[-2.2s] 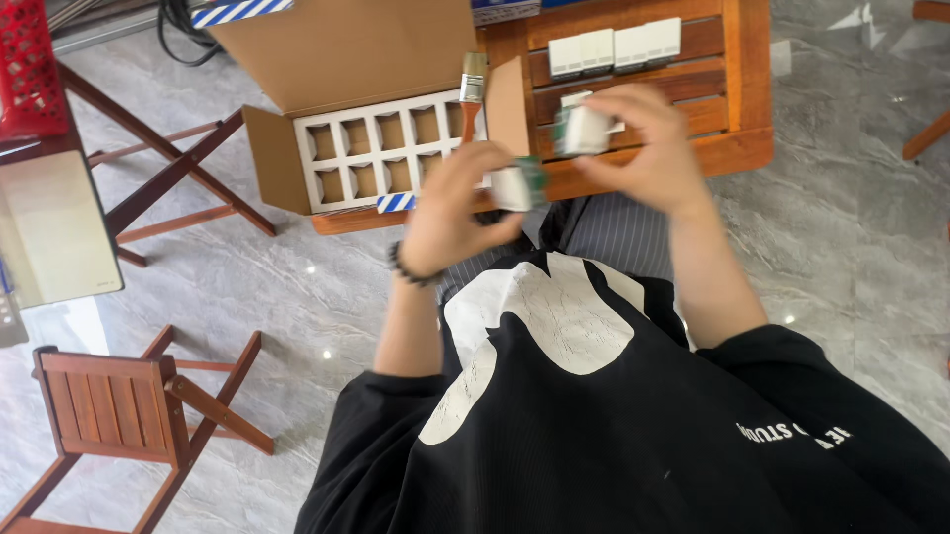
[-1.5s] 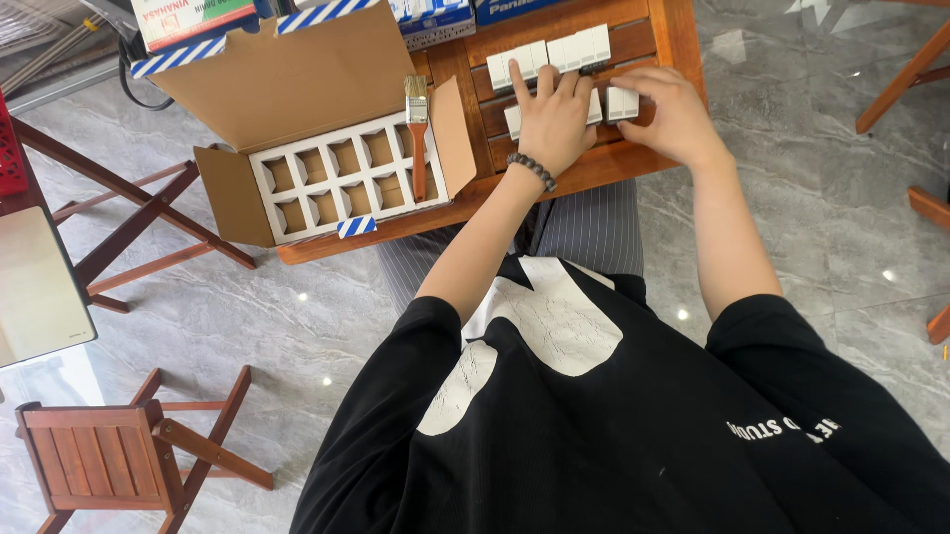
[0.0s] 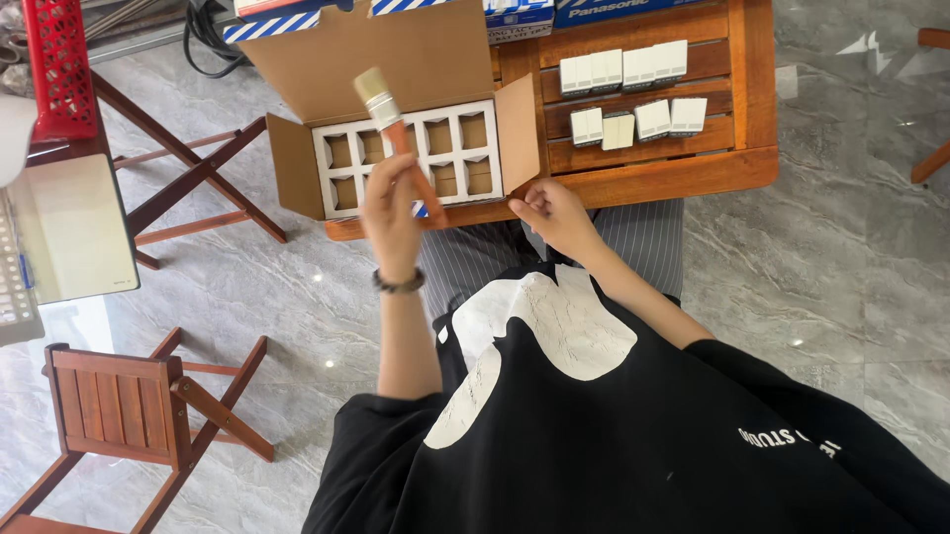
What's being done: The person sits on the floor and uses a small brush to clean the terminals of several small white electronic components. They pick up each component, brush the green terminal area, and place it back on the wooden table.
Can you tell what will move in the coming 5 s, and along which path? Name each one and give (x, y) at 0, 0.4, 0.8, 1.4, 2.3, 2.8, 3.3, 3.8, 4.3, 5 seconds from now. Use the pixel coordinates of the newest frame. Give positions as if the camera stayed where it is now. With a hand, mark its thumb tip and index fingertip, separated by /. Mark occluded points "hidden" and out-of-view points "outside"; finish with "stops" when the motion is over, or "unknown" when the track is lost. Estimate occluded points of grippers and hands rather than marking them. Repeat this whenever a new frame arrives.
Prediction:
small paintbrush with orange wooden handle: (399, 142) (380, 202) (475, 124) (313, 156) (462, 168) (421, 192) (375, 191) (338, 210) (421, 187) (343, 159)
blue and white striped Panasonic cardboard box: (408, 159) (406, 164) (426, 172) (425, 179) (424, 174) (425, 174) (425, 175) (423, 196) (423, 183) (418, 182)
left hand: (409, 179)/(417, 160) (384, 197)/(382, 192) (467, 108)/(470, 117) (329, 147)/(327, 150) (477, 174)/(478, 166) (449, 187)/(443, 189) (414, 173)/(402, 188) (370, 198)/(359, 218) (427, 176)/(424, 177) (354, 176)/(346, 150)
right hand: (513, 201)/(526, 201) (500, 179)/(508, 193) (524, 194)/(534, 220) (521, 191)/(523, 207) (517, 187)/(520, 209) (517, 186)/(519, 209) (514, 189)/(518, 216) (513, 191)/(518, 212) (527, 205)/(522, 223) (487, 95)/(477, 42)

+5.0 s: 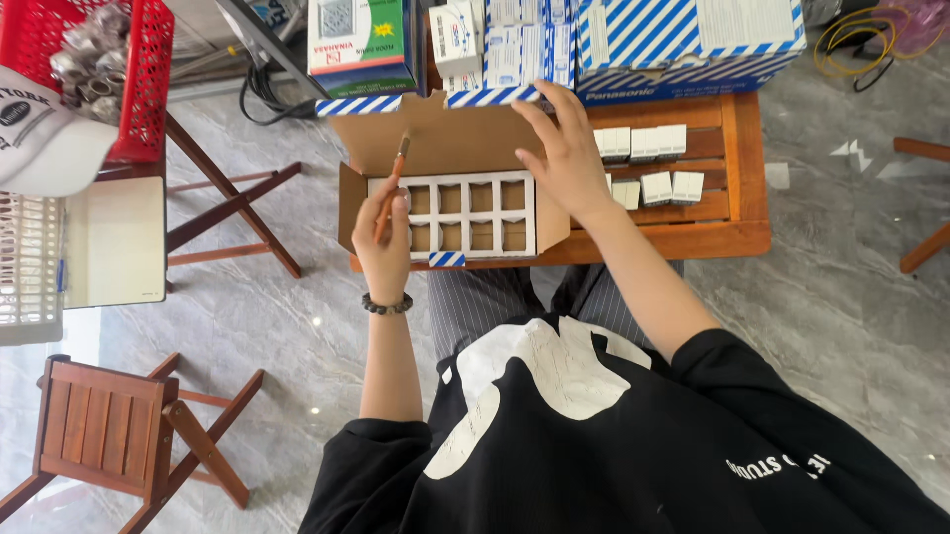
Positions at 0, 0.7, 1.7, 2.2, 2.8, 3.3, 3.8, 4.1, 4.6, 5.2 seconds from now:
small paintbrush with orange wooden handle: (392, 185) (541, 189) (405, 165) (321, 171) (378, 203) (526, 220) (428, 201) (484, 244) (303, 209) (367, 218)
left hand: (398, 201)/(395, 179) (544, 231)/(542, 202) (424, 200)/(405, 176) (328, 196)/(312, 177) (378, 214)/(381, 193) (521, 248)/(524, 217) (442, 216)/(450, 211) (483, 272)/(490, 229) (339, 219)/(315, 209) (374, 235)/(372, 226)
right hand: (518, 147)/(515, 103) (528, 116)/(521, 105) (532, 108)/(523, 104) (539, 99)/(529, 96) (537, 99)/(528, 95) (540, 96)/(530, 91) (534, 99)/(523, 94) (530, 124)/(520, 119) (529, 192)/(540, 147) (535, 152)/(557, 104)

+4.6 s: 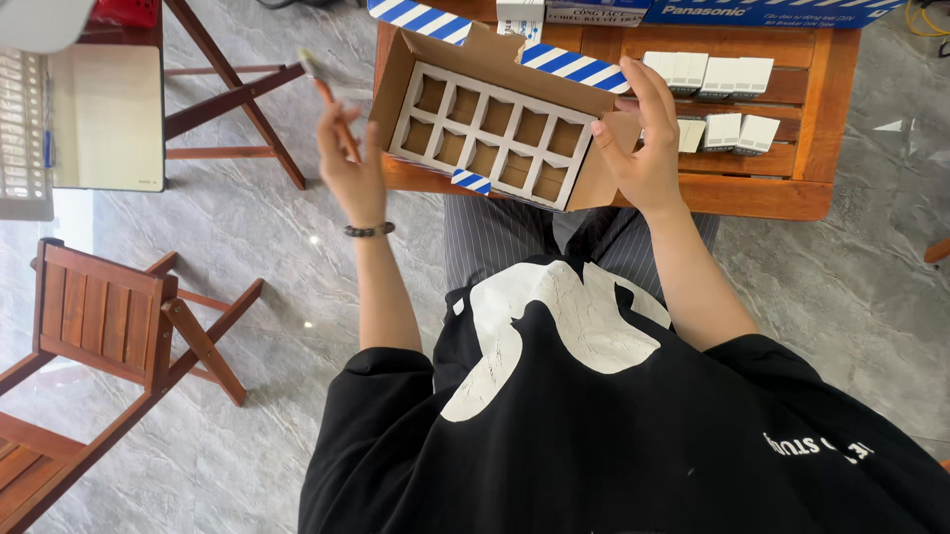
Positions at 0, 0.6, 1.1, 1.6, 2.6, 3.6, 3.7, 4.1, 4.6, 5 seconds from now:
small paintbrush with orange wooden handle: (330, 104) (398, 126) (374, 117) (414, 84) (542, 130) (547, 123) (533, 149) (565, 125) (447, 157) (371, 178)
blue and white striped Panasonic cardboard box: (491, 133) (502, 137) (501, 136) (504, 132) (497, 128) (494, 125) (493, 124) (493, 122) (481, 119) (477, 108)
left hand: (368, 122)/(343, 106) (404, 147)/(402, 136) (378, 101)/(391, 115) (431, 73)/(430, 78) (564, 179)/(566, 186) (563, 117)/(561, 114) (547, 133)/(536, 161) (581, 129)/(574, 125) (414, 137)/(409, 149) (425, 133)/(395, 112)
right hand: (596, 114)/(621, 59) (614, 64)/(652, 5) (618, 49)/(641, 15) (620, 51)/(640, 20) (635, 96)/(652, 64) (553, 182)/(603, 74) (554, 184)/(603, 73) (556, 189)/(607, 81) (522, 172)/(598, 89) (525, 166)/(568, 105)

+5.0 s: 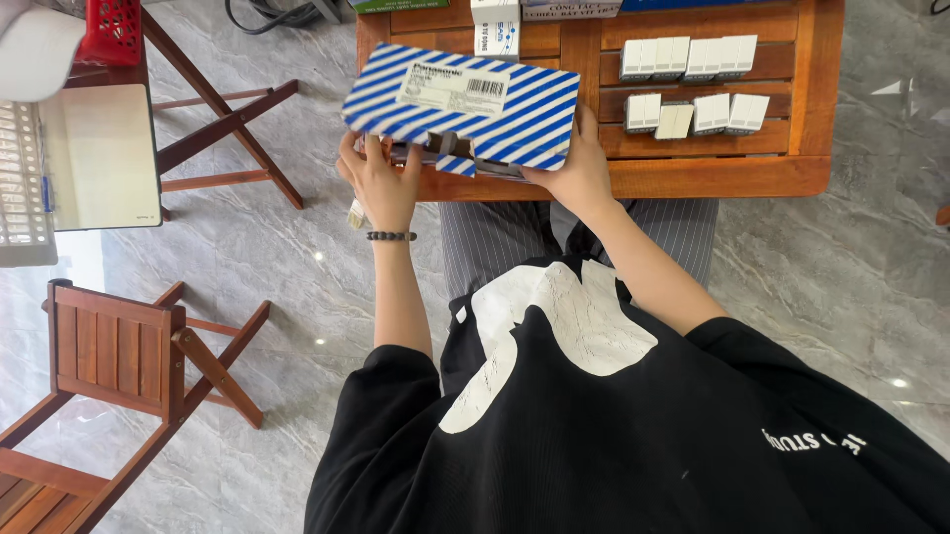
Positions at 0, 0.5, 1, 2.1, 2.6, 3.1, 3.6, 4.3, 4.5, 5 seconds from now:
small paintbrush with orange wooden handle: (364, 196) (355, 200) (352, 205) (324, 169) (302, 181) (333, 236) (310, 161) (563, 209) (590, 204) (618, 236)
white switch module with green back: (747, 113) (747, 113) (747, 113) (747, 113) (747, 113) (747, 113) (906, 34) (614, 124) (617, 129) (627, 132)
left hand: (414, 146)/(382, 129) (411, 158)/(389, 163) (402, 154)/(383, 153) (325, 167)/(322, 152) (329, 164)/(261, 165) (270, 211)/(297, 171) (198, 254)/(273, 188) (575, 205)/(549, 209) (614, 197)/(590, 210) (638, 202)/(621, 229)
right hand: (516, 170)/(554, 106) (532, 172)/(561, 118) (519, 175)/(559, 108) (584, 164)/(592, 134) (642, 166)/(645, 142) (729, 151)/(769, 92) (860, 63)/(914, 17) (636, 100)/(615, 89) (645, 101)/(623, 100) (658, 105)/(638, 107)

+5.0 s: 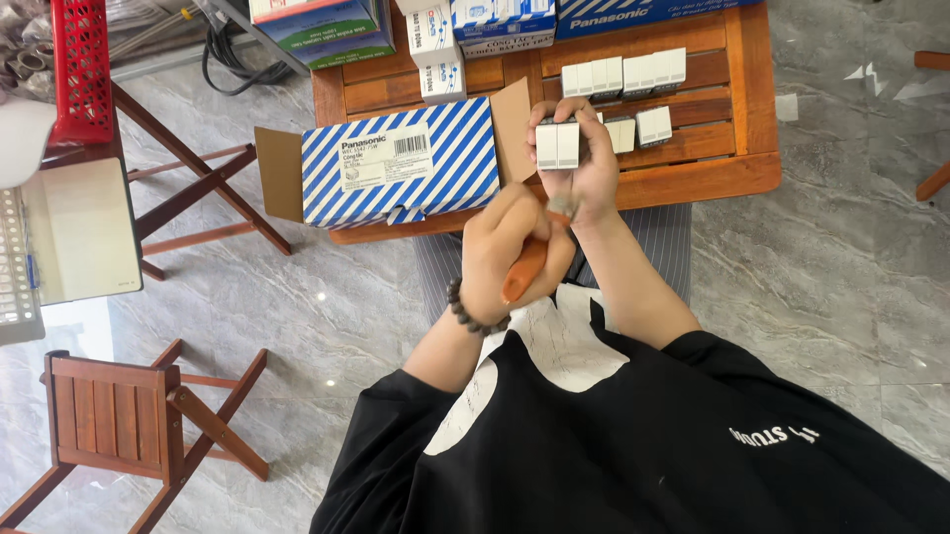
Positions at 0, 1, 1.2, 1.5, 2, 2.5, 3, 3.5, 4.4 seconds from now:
small paintbrush with orange wooden handle: (537, 248) (513, 199) (479, 205) (463, 178) (482, 189) (482, 194) (518, 223) (521, 202) (522, 207)
white switch module with green back: (558, 145) (578, 125) (573, 128) (584, 111) (583, 122) (579, 123) (569, 96) (561, 87) (560, 88)
left hand: (552, 213)/(538, 240) (494, 185)/(507, 200) (478, 183)/(448, 206) (452, 176)/(457, 184) (506, 151)/(488, 182) (501, 154)/(489, 192) (551, 199)/(527, 208) (553, 170)/(552, 175) (553, 179)/(562, 179)
right hand: (579, 117)/(562, 121) (608, 104)/(569, 97) (584, 99)/(563, 94) (609, 79)/(585, 75) (596, 82)/(562, 94) (594, 85)/(561, 95) (642, 54)/(561, 63) (597, 70)/(574, 52) (598, 71)/(565, 64)

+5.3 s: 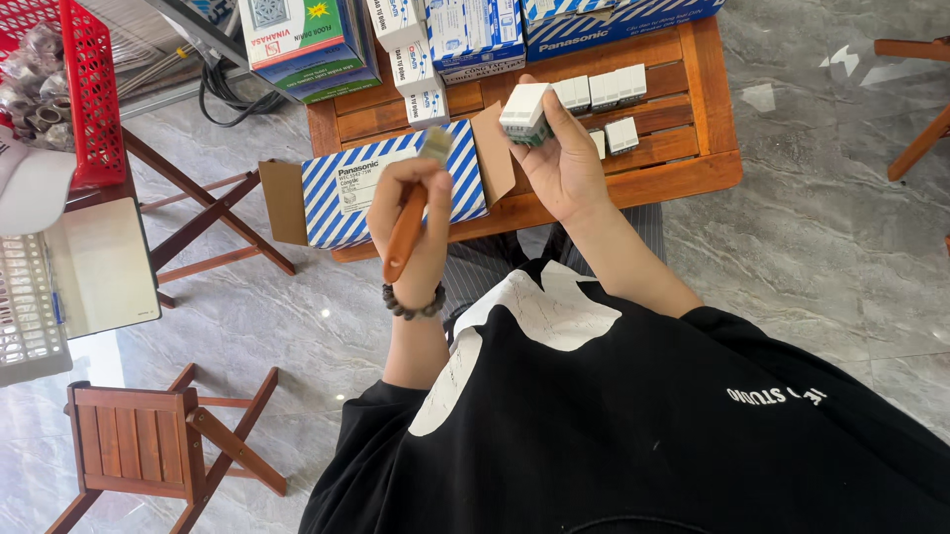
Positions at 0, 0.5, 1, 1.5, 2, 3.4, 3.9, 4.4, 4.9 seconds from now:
small paintbrush with orange wooden handle: (416, 205) (487, 209) (494, 211) (435, 238) (459, 200) (439, 210) (381, 174) (426, 181) (387, 190)
white switch module with green back: (525, 113) (518, 136) (520, 134) (526, 146) (530, 165) (523, 176) (497, 182) (494, 171) (490, 173)
left hand: (445, 176)/(438, 173) (532, 197)/(528, 185) (529, 210)/(522, 203) (475, 209)/(482, 250) (501, 175)/(491, 201) (466, 168)/(461, 209) (401, 168)/(400, 159) (447, 162)/(461, 166) (414, 162)/(412, 176)
right hand: (552, 99)/(532, 83) (547, 102)/(501, 105) (545, 110)/(510, 104) (547, 106)/(516, 121) (540, 123)/(523, 147) (558, 130)/(514, 162) (498, 212)/(478, 169) (476, 189)/(471, 145) (478, 190)/(467, 145)

